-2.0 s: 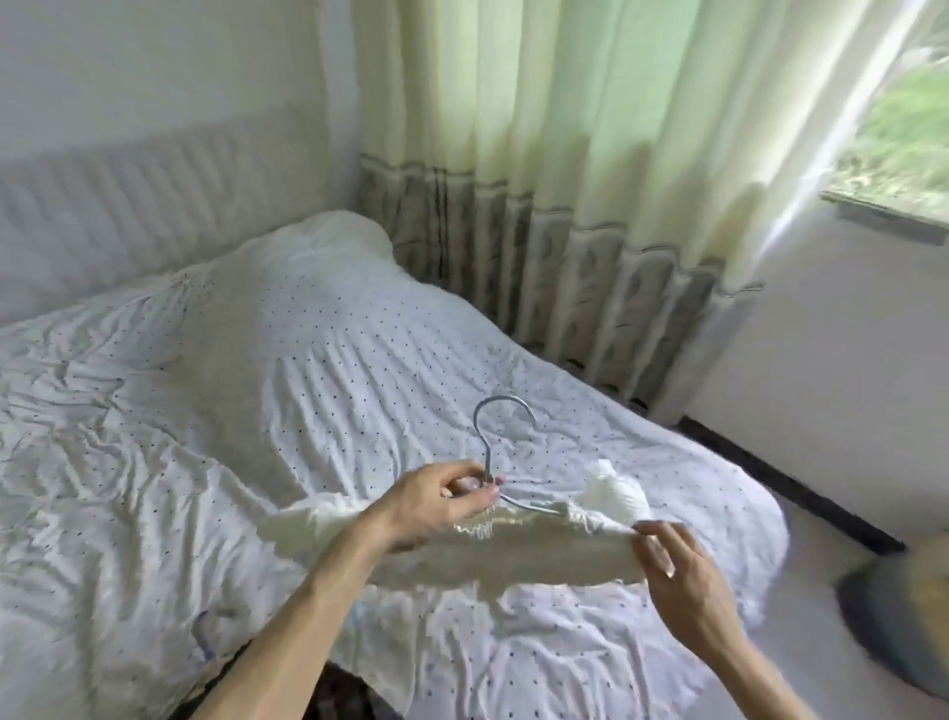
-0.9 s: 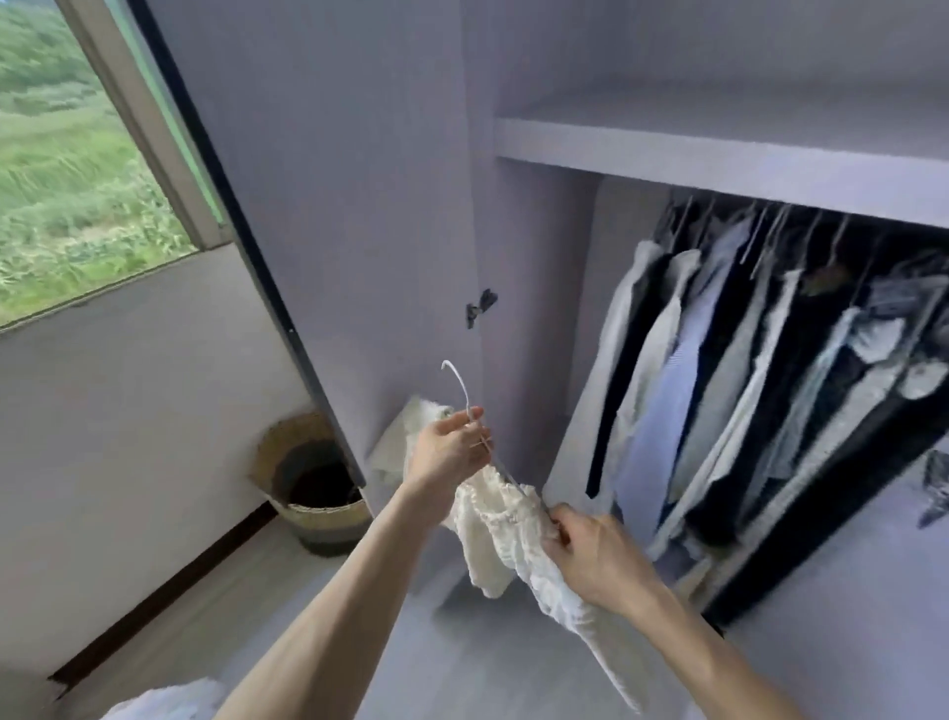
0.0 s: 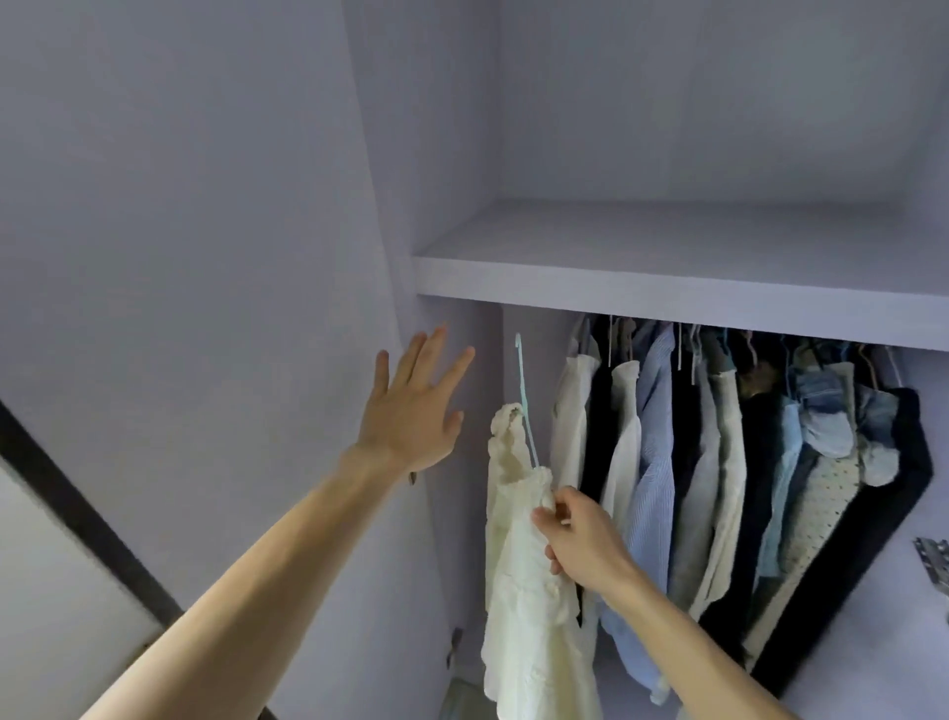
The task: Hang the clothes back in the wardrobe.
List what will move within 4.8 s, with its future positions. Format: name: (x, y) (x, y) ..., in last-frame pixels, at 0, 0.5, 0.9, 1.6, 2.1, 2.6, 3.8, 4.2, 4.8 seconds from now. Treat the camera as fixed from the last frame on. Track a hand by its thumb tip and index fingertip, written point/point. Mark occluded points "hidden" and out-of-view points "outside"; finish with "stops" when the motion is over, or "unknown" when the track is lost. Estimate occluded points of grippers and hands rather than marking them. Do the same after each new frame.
cream blouse on a hanger: (526, 586) (526, 446) (528, 439) (544, 452) stops
left hand: (461, 405)/(464, 340) (472, 317)/(463, 262) (474, 317)/(462, 265) (453, 388)/(456, 341) outside unknown
right hand: (538, 508)/(543, 522) (540, 372)/(539, 379) (543, 368)/(541, 366) (543, 413)/(544, 396) (392, 687)/(372, 685) unknown

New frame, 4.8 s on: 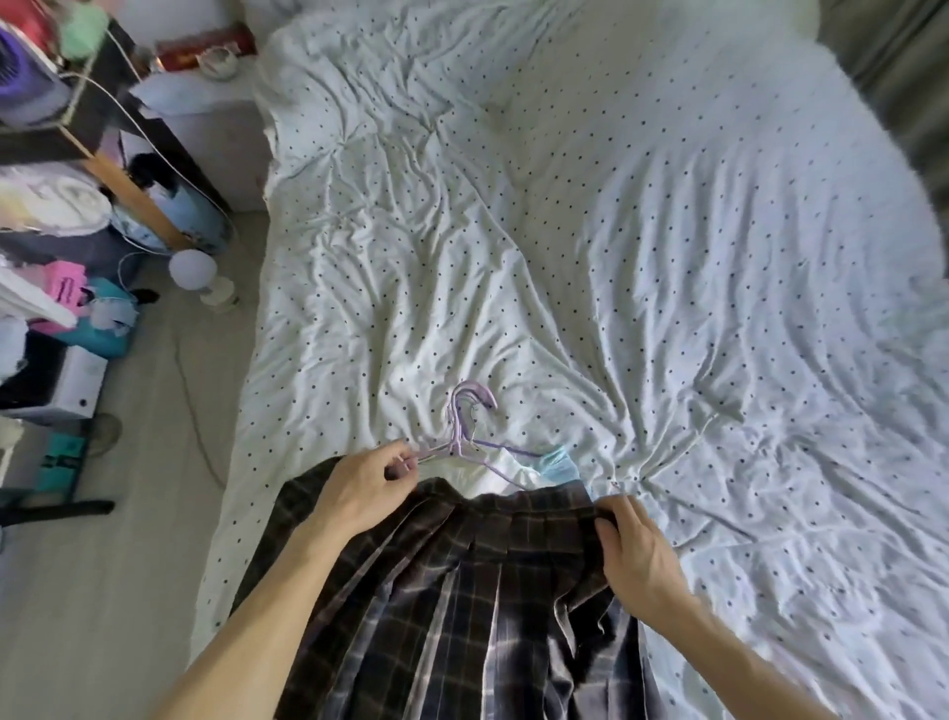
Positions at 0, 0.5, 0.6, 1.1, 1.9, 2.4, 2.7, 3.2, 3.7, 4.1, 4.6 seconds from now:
dark plaid skirt on a hanger: (467, 601) outside outside hidden hidden hidden hidden hidden hidden hidden hidden
left hand: (416, 472)/(412, 472) outside unknown
right hand: (605, 517)/(592, 514) outside outside unknown

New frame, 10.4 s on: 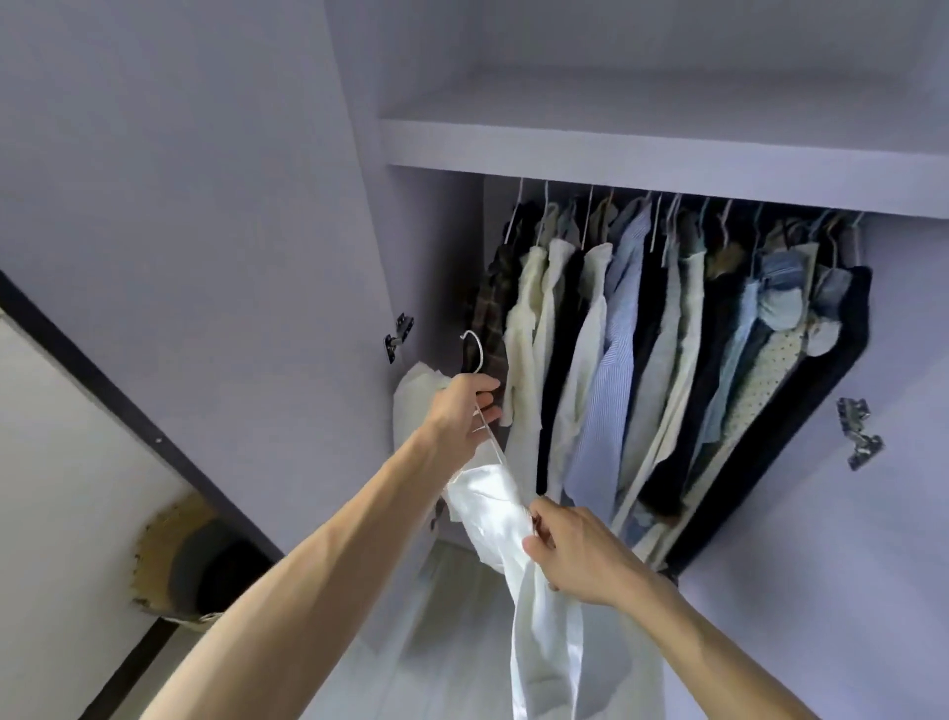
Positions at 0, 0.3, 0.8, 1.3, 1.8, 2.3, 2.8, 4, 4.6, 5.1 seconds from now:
white pleated skirt on a hanger: (512, 542) (454, 517) (448, 387) (448, 335) (493, 338) (485, 350) (483, 340) hidden hidden hidden
left hand: (497, 388)/(495, 389) (460, 331)/(459, 335) (351, 248)/(346, 185) (350, 253)/(350, 193) (352, 248)/(353, 192) (352, 252)/(351, 195) (348, 267)/(348, 206) outside unknown
right hand: (532, 531)/(545, 538) (464, 470)/(473, 471) (430, 304)/(441, 304) (455, 249)/(457, 250) (512, 268)/(520, 272) (486, 265)/(490, 266) (497, 281)/(504, 273) outside unknown

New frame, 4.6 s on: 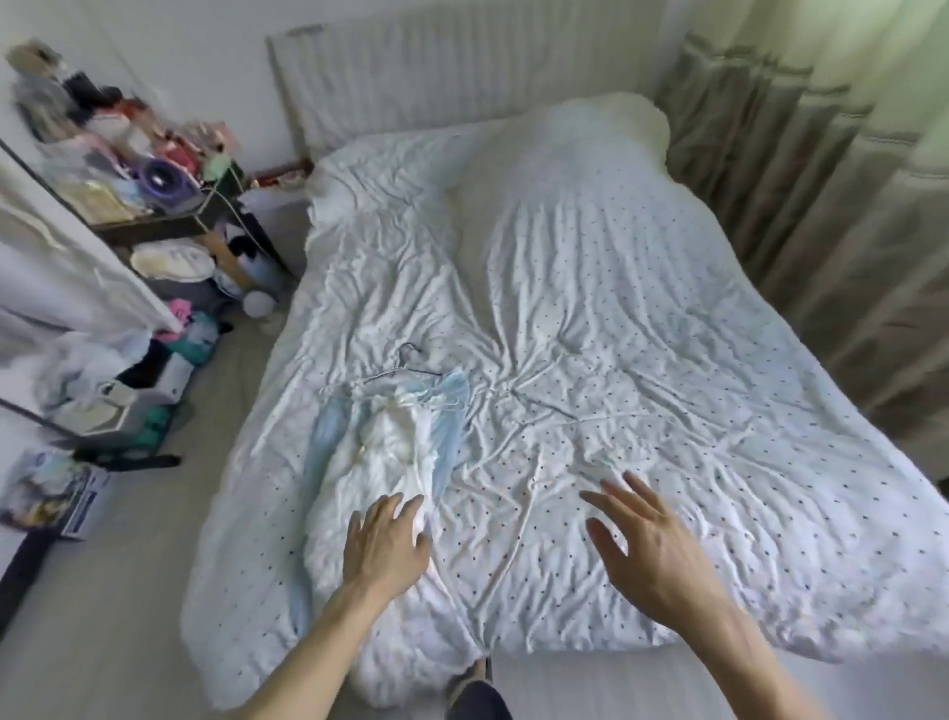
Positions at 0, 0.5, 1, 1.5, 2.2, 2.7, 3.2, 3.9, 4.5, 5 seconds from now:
white strappy dress on a hanger: (378, 527) (378, 527) (378, 527) (387, 521) (377, 461) (720, 510) outside outside outside outside
left hand: (423, 528)/(419, 489) (333, 452)/(335, 437) (363, 391)/(362, 378) (362, 375)/(360, 376) (409, 328)/(409, 336) outside unknown
right hand: (589, 519)/(581, 490) (429, 446)/(434, 430) (421, 446)/(432, 436) (426, 448)/(432, 440) (461, 418)/(481, 413) outside unknown

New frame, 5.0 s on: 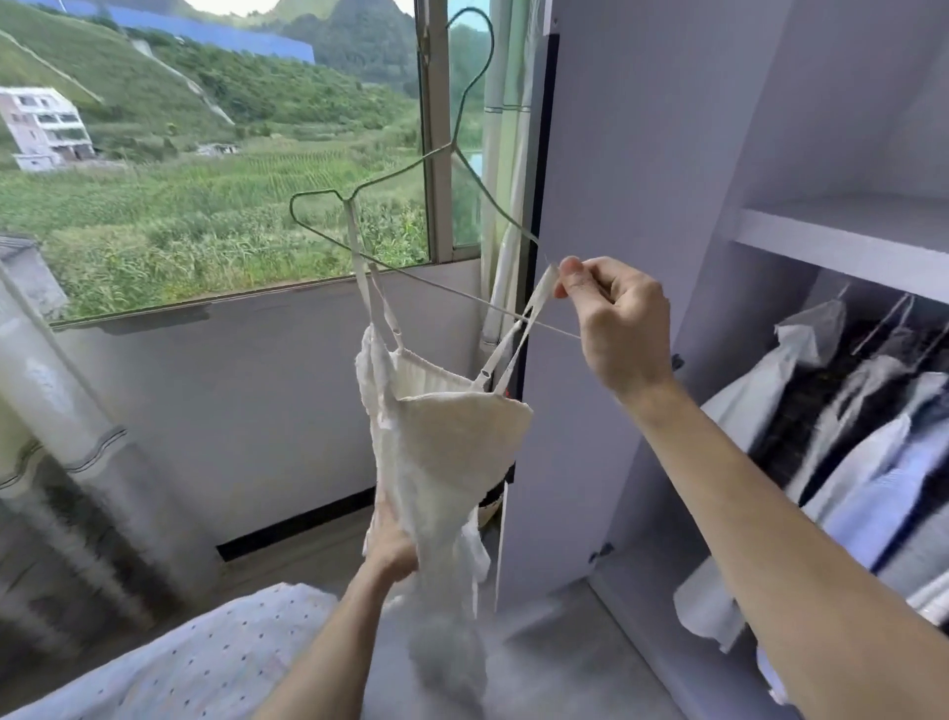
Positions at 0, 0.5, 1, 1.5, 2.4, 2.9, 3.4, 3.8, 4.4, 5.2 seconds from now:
white strappy dress on a hanger: (437, 505) (469, 510) (403, 574) (517, 573) (660, 440) (672, 436) (687, 443) (689, 455) (678, 526) (678, 526)
left hand: (445, 545)/(393, 471) (437, 525)/(436, 540) (406, 478)/(409, 482) (571, 480)/(561, 459) (716, 330)/(719, 306) (734, 303)/(741, 289) (757, 306)/(759, 297) (740, 345)/(752, 323) (718, 342)/(733, 336) (500, 596)/(474, 599)
right hand: (574, 256)/(558, 296) (685, 316)/(662, 346) (682, 485)/(669, 513) (731, 570)/(700, 566) (751, 361)/(741, 361) (758, 328)/(750, 323) (772, 334)/(765, 333) (779, 343)/(773, 344) (759, 366)/(769, 346) (595, 505)/(579, 503)

